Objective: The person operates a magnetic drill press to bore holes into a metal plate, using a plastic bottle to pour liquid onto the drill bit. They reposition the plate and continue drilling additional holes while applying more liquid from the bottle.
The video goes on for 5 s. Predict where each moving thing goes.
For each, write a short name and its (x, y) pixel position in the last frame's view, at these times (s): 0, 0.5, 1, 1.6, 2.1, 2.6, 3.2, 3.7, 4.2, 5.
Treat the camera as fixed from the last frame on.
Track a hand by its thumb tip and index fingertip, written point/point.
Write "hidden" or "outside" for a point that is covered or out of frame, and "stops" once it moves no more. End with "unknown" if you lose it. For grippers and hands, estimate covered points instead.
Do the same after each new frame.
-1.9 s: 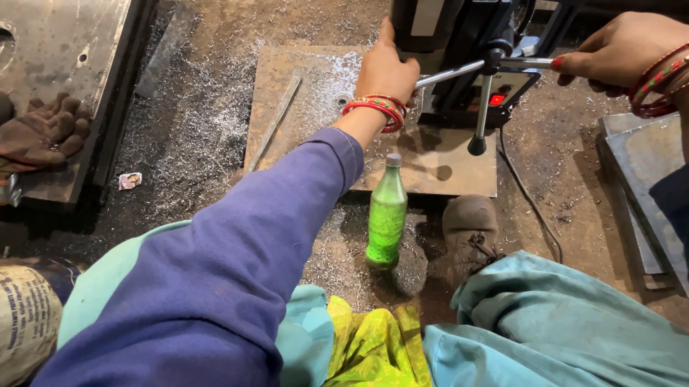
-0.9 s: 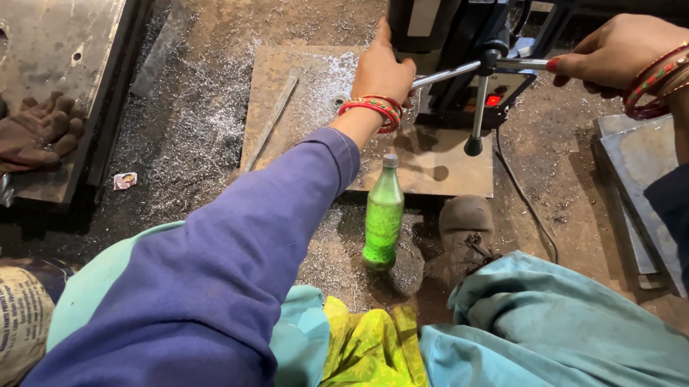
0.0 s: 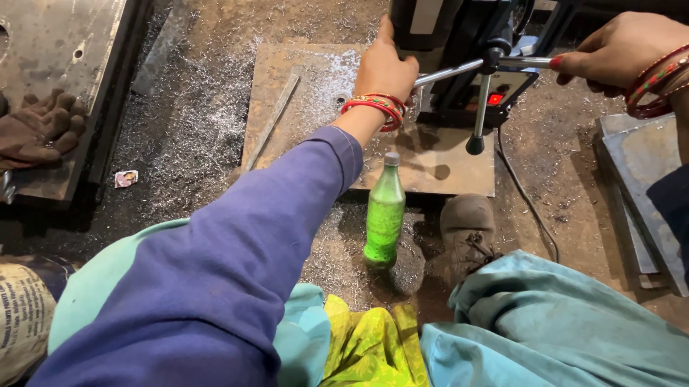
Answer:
right hand: (552, 69)/(574, 83) (553, 70)/(577, 83) (554, 70)/(577, 83) (552, 69)/(577, 84) (550, 73)/(584, 78) (562, 44)/(593, 44) (571, 28)/(592, 36) (563, 36)/(592, 46) (558, 55)/(586, 64) (564, 60)/(563, 62)

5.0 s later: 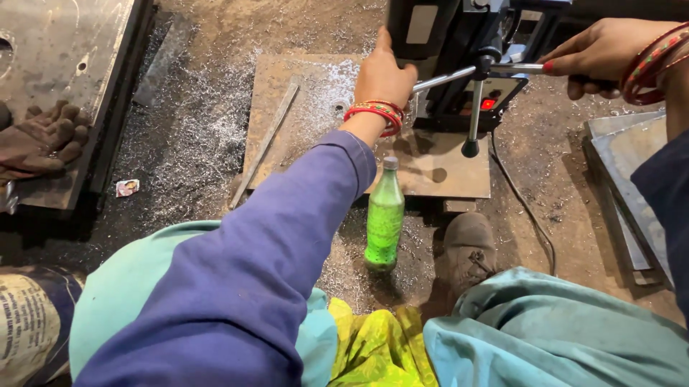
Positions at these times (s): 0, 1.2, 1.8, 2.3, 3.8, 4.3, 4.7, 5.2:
three-spoke drill feed handle: (481, 68) (482, 69) (495, 76) (486, 76) (484, 67) (481, 68) (487, 66) (487, 66)
left hand: (404, 68)/(381, 27) (404, 64)/(382, 42) (562, 30)/(542, 38) (541, 51)/(524, 53) outside (428, 33)/(418, 32) (429, 97)/(410, 95) (433, 92)/(407, 98)
right hand: (551, 65)/(550, 67) (543, 70)/(557, 71) (539, 94)/(536, 136) (539, 95)/(535, 137) (497, 118)/(479, 149) (601, 66)/(575, 95) (647, 46)/(603, 75) (654, 30)/(630, 87)

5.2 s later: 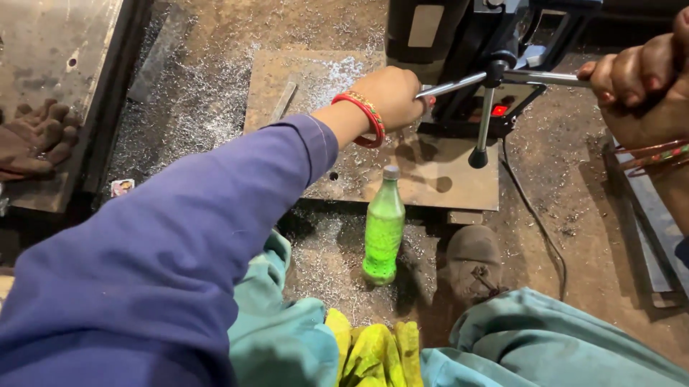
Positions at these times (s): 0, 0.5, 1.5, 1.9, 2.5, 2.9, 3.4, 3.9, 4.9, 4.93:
right hand: (688, 39)/(656, 102) (677, 25)/(658, 95) (668, 26)/(656, 98) (667, 25)/(657, 99) (669, 26)/(657, 100) (668, 26)/(658, 97) (666, 25)/(656, 97) (660, 27)/(657, 95) (662, 17)/(661, 90) (663, 17)/(661, 90)

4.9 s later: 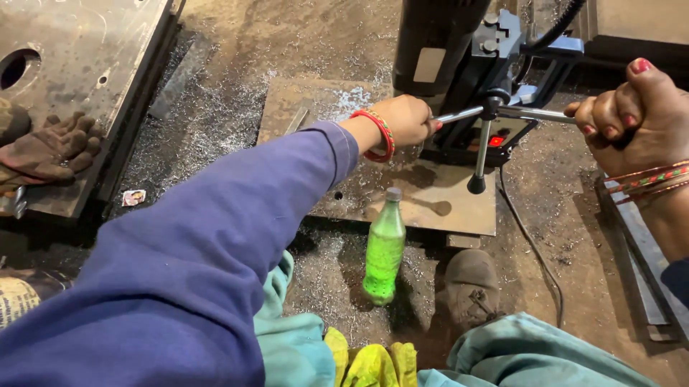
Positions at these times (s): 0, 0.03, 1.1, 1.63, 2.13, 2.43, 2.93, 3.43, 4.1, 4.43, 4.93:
green plastic bottle: (384, 249) (384, 249) (384, 249) (384, 249) (384, 249) (385, 247) (384, 246) (384, 233) (384, 244) (382, 264) (376, 262)
right hand: (638, 61)/(641, 124) (638, 62)/(641, 123) (641, 70)/(639, 129) (655, 72)/(638, 120) (426, 275)/(424, 259) (383, 280)/(405, 261) (371, 267)/(376, 255) (375, 241)/(384, 245) (372, 265)/(383, 256) (372, 285)/(384, 274) (407, 306)/(422, 298)

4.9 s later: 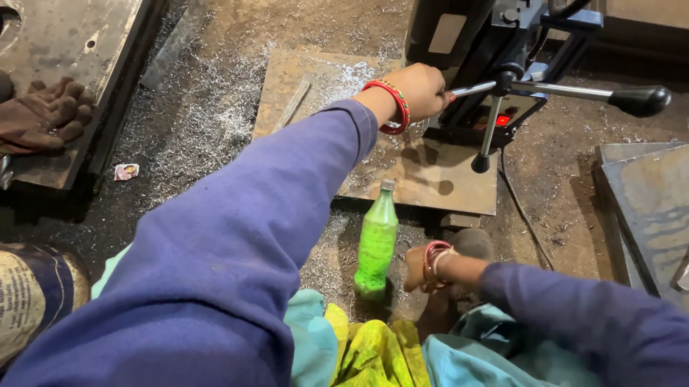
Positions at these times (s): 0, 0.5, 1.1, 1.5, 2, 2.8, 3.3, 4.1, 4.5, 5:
left hand: (451, 99)/(440, 104) (455, 96)/(433, 105) (456, 100)/(428, 115) (457, 98)/(426, 114) (457, 96)/(423, 114) (453, 95)/(421, 108) (454, 98)/(422, 109) (453, 100)/(429, 111) (455, 99)/(428, 108) (453, 101)/(429, 103)
right hand: (409, 286)/(422, 278) (593, 67)/(628, 66) (580, 97)/(585, 111) (577, 95)/(582, 108) (577, 95)/(584, 106) (562, 85)/(584, 101) (571, 87)/(574, 101) (563, 93)/(577, 106) (562, 93)/(572, 104) (561, 92)/(570, 104)

